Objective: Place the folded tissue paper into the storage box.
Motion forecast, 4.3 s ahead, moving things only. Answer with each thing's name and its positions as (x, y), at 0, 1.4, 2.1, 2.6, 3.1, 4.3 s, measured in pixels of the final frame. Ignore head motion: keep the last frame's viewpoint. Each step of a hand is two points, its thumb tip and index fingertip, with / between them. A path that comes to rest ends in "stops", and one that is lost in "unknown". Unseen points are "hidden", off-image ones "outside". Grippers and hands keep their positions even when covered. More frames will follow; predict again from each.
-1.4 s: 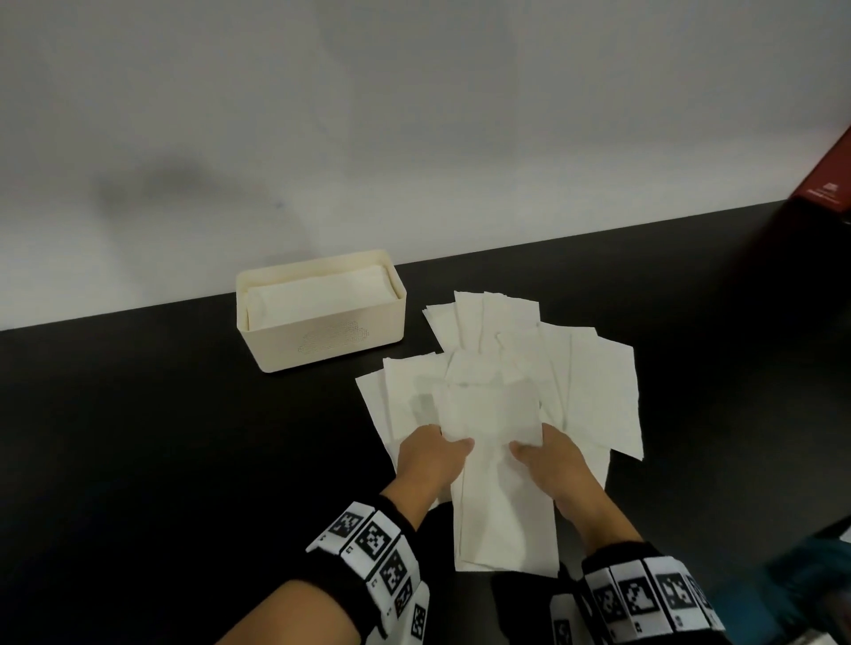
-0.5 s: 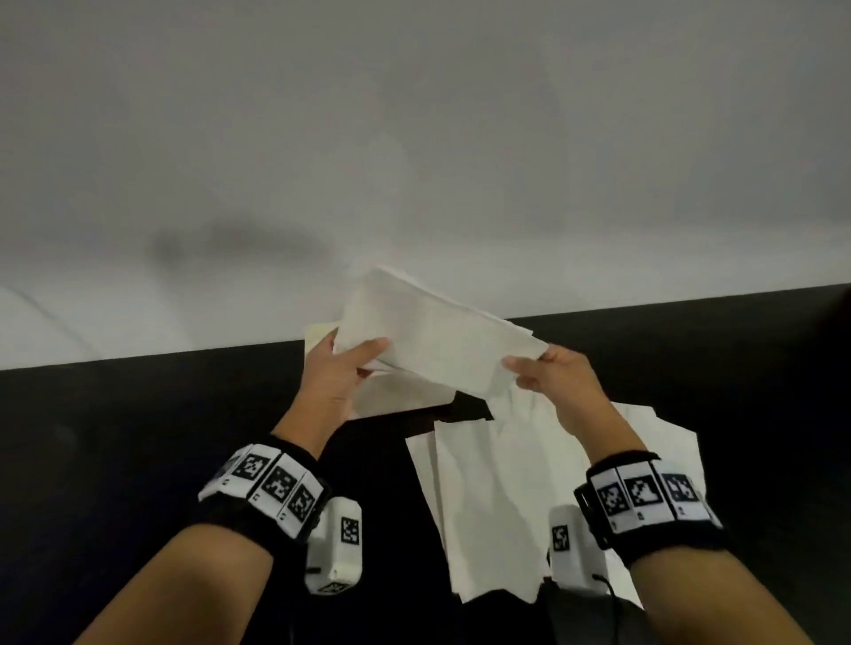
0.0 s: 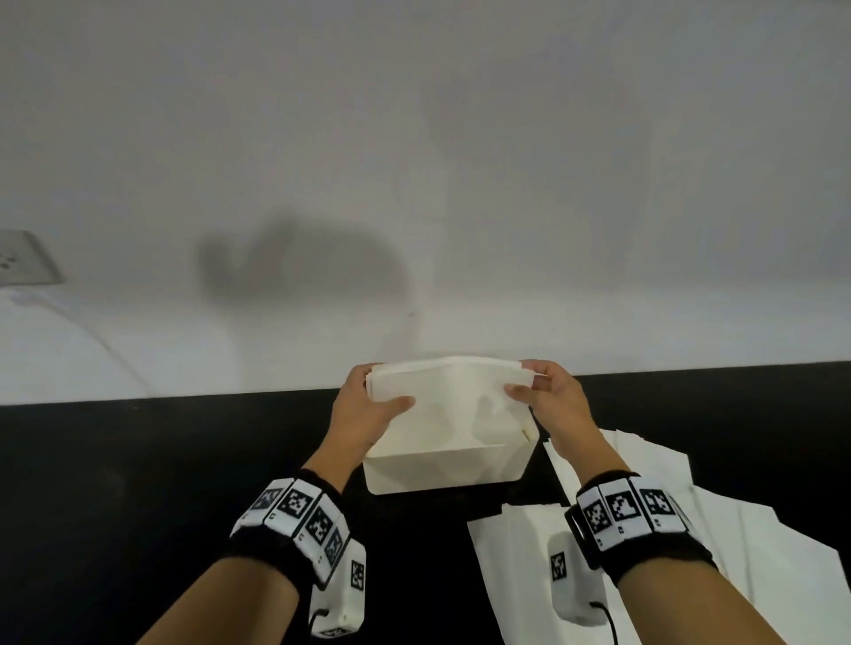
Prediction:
left hand: (411, 395)/(384, 367) (419, 389)/(410, 377) (412, 403)/(404, 387) (406, 386)/(400, 364) (453, 372)/(449, 371) (399, 390)/(369, 352)
right hand: (506, 386)/(517, 366) (496, 391)/(501, 374) (497, 401)/(501, 387) (500, 400)/(501, 384) (490, 395)/(495, 374) (506, 382)/(518, 340)

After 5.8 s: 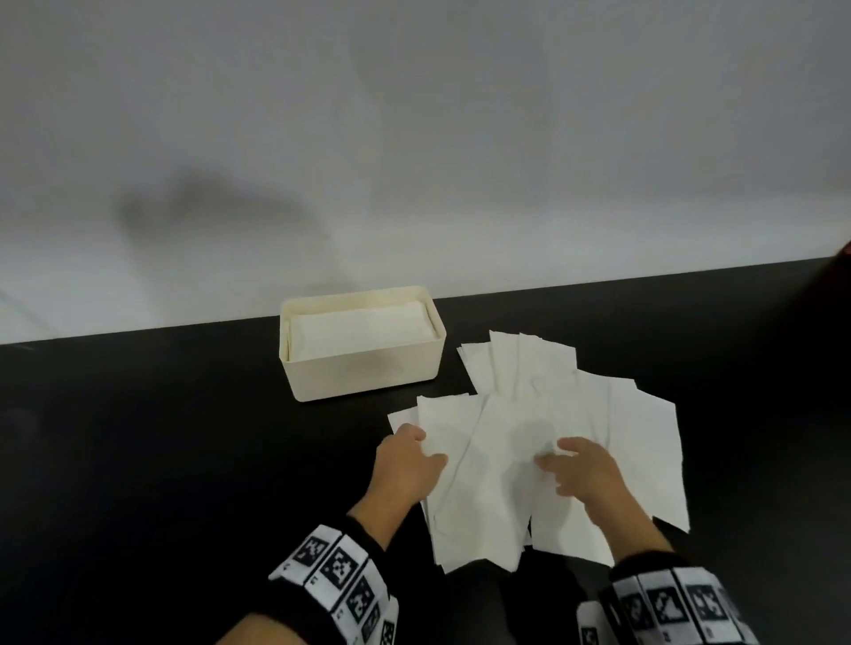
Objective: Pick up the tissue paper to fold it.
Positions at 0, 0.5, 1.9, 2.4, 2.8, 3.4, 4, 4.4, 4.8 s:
stack of white tissues: (476, 476) (481, 473) (364, 285) (361, 299) (357, 303) (364, 262) (355, 255) (362, 307) (366, 307)
left hand: (443, 448)/(419, 427) (439, 441)/(437, 438) (317, 303)/(299, 288) (333, 299)/(305, 270) (329, 303)/(311, 276) (341, 284)/(339, 256) (329, 256)/(318, 242) (325, 307)/(315, 283) (322, 313)/(312, 291)
right hand: (533, 459)/(554, 447) (521, 441)/(528, 431) (420, 275)/(424, 272) (394, 291)/(413, 249) (394, 299)/(394, 238) (394, 255)/(390, 244) (407, 274)/(416, 270) (403, 303)/(405, 284) (411, 300)/(412, 282)

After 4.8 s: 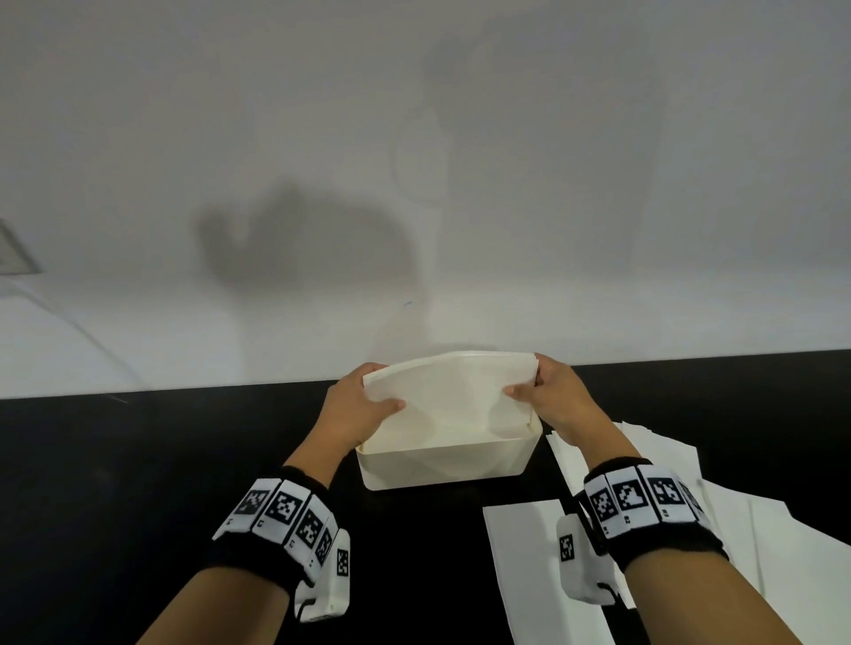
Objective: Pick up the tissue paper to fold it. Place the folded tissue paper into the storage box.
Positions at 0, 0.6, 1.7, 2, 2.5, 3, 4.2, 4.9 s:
stack of white tissues: (452, 394) (441, 415) (440, 415) (439, 417) (445, 416) (445, 416) hidden hidden
white folded tissue sheet: (535, 580) (535, 580) (535, 580) (535, 580) outside (583, 583) (439, 410) (438, 418)
left hand: (403, 396)/(393, 369) (383, 405)/(377, 349) (413, 436)/(379, 420) (371, 421)/(367, 422) (547, 539)/(532, 504) (560, 512)/(538, 498) (384, 382)/(362, 358) (377, 404)/(379, 398)
right hand: (503, 387)/(503, 364) (505, 402)/(492, 401) (503, 423)/(496, 421) (513, 412)/(500, 416) (581, 602)/(612, 597) (570, 601)/(588, 573) (497, 391)/(505, 385) (494, 419)/(504, 408)

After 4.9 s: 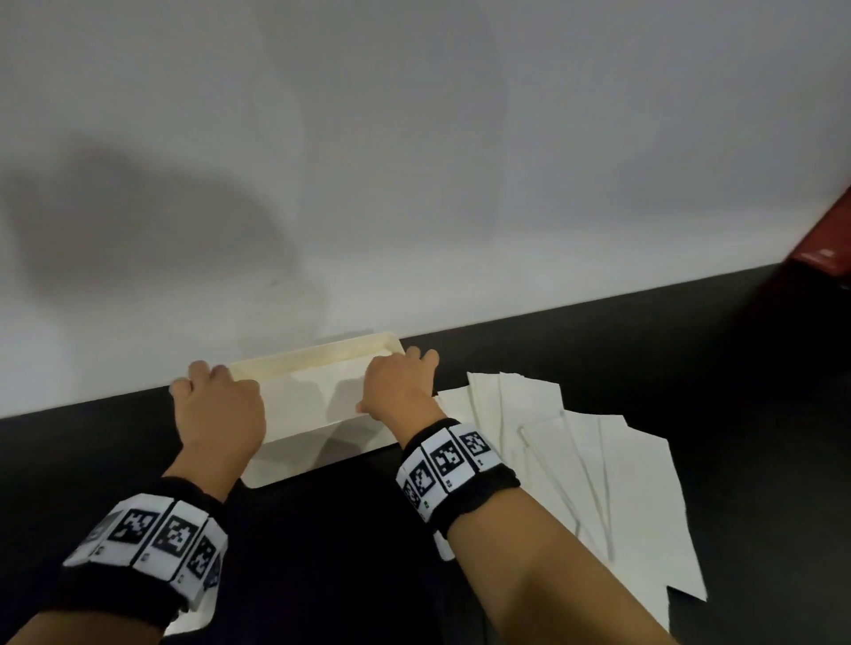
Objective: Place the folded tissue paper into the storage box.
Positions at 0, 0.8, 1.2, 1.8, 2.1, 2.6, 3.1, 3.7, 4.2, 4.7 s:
stack of white tissues: (625, 499) (630, 500) (608, 494) (601, 495) (586, 440) (564, 452) (543, 450) (533, 446) (499, 397) (318, 371)
left hand: (244, 397)/(248, 390) (579, 453)/(563, 462) (572, 451)/(537, 443) (583, 447)/(554, 429) (575, 416)/(561, 402) (513, 452)/(507, 427) (518, 472)/(482, 423) (503, 454)/(478, 415) (454, 402)/(445, 388) (278, 379)/(238, 350)
right hand: (375, 390)/(385, 378) (667, 476)/(694, 482) (627, 454)/(628, 450) (599, 449)/(596, 451) (604, 460)/(604, 438) (619, 464)/(625, 453) (583, 472)/(586, 449) (569, 463)/(576, 446) (534, 406)/(547, 388) (353, 369)/(367, 339)

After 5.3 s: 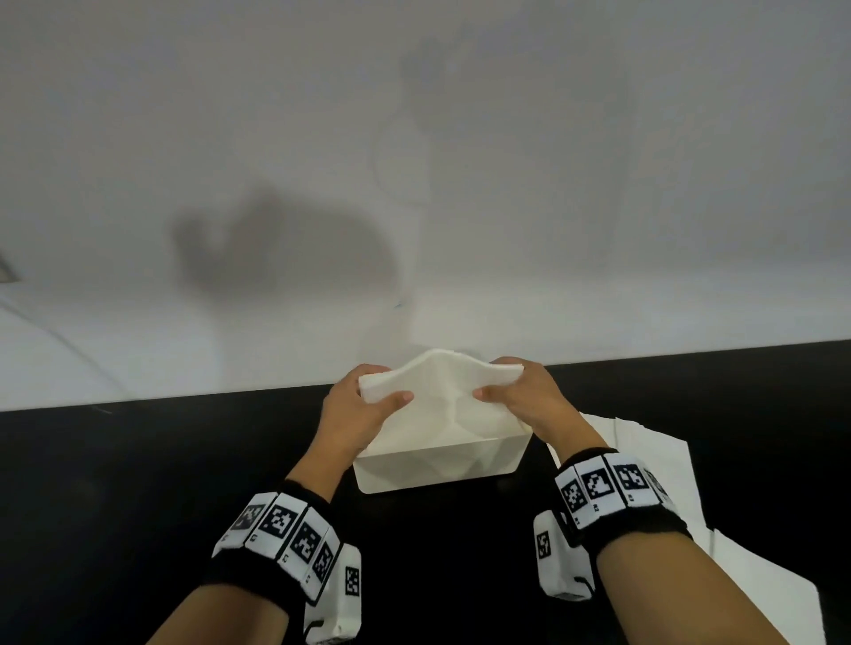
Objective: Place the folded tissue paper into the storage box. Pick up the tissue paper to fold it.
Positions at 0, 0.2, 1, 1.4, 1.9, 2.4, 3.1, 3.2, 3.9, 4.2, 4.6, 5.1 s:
stack of white tissues: (439, 395) (445, 360) (432, 376) (438, 385) (433, 412) (431, 417) (435, 418) (441, 418) stops
stack of white tissues: (771, 588) (771, 588) (771, 588) (771, 588) (771, 588) (771, 588) (771, 588) (771, 588) outside outside outside (601, 465)
left hand: (409, 387)/(390, 370) (412, 356)/(390, 300) (377, 386)/(367, 362) (391, 395)/(375, 369) (374, 391)/(366, 362) (365, 404)/(372, 395) (368, 416)/(366, 413) (379, 417)/(374, 412) (653, 622)/(661, 636) (689, 617)/(666, 604) (695, 618)/(662, 602) (583, 447)/(566, 425)
right hand: (472, 389)/(480, 366) (476, 359)/(481, 347) (486, 379)/(490, 368) (488, 378)/(491, 365) (497, 391)/(481, 361) (498, 393)/(496, 408) (497, 415)/(498, 422) (491, 421)/(486, 404) (775, 632)/(815, 637) (729, 622)/(758, 602) (709, 619)/(746, 589) (622, 491)/(625, 478)

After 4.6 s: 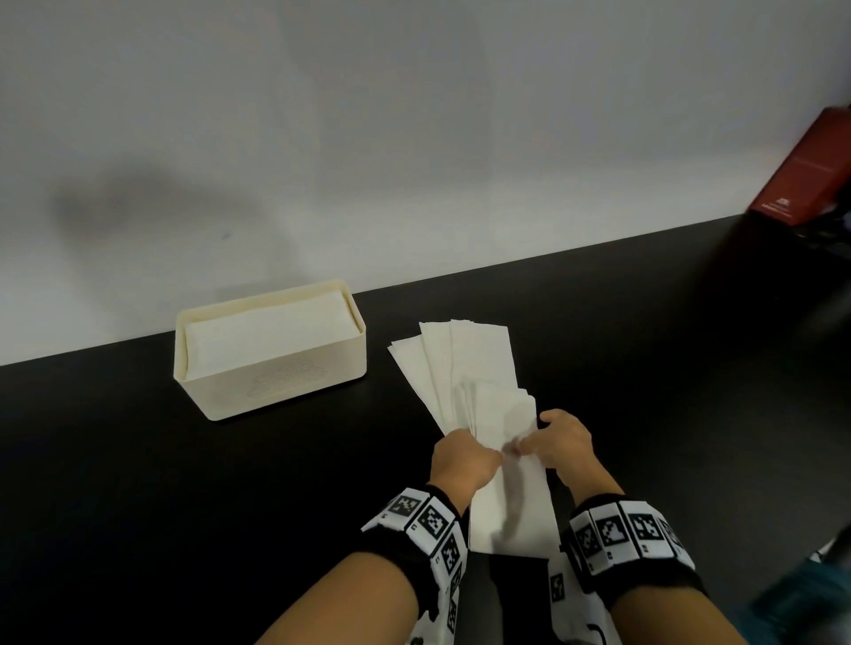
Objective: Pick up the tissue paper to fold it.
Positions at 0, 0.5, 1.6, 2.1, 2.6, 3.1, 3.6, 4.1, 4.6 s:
stack of white tissues: (509, 468) (415, 346) (271, 306) (274, 303) (274, 308) (263, 254) (223, 248) (269, 316) (267, 307)
left hand: (498, 449)/(481, 447) (395, 332)/(387, 319) (234, 316)/(198, 280) (221, 310)/(201, 286) (234, 308)/(216, 289) (250, 257)/(245, 241) (197, 245)/(196, 231) (212, 316)/(197, 294) (213, 318)/(187, 297)
right hand: (510, 448)/(541, 423) (428, 361)/(439, 355) (310, 272)/(316, 256) (316, 298)/(317, 275) (304, 311)/(313, 284) (271, 245)/(253, 224) (298, 275)/(306, 268) (329, 300)/(319, 284) (327, 294)/(323, 276)

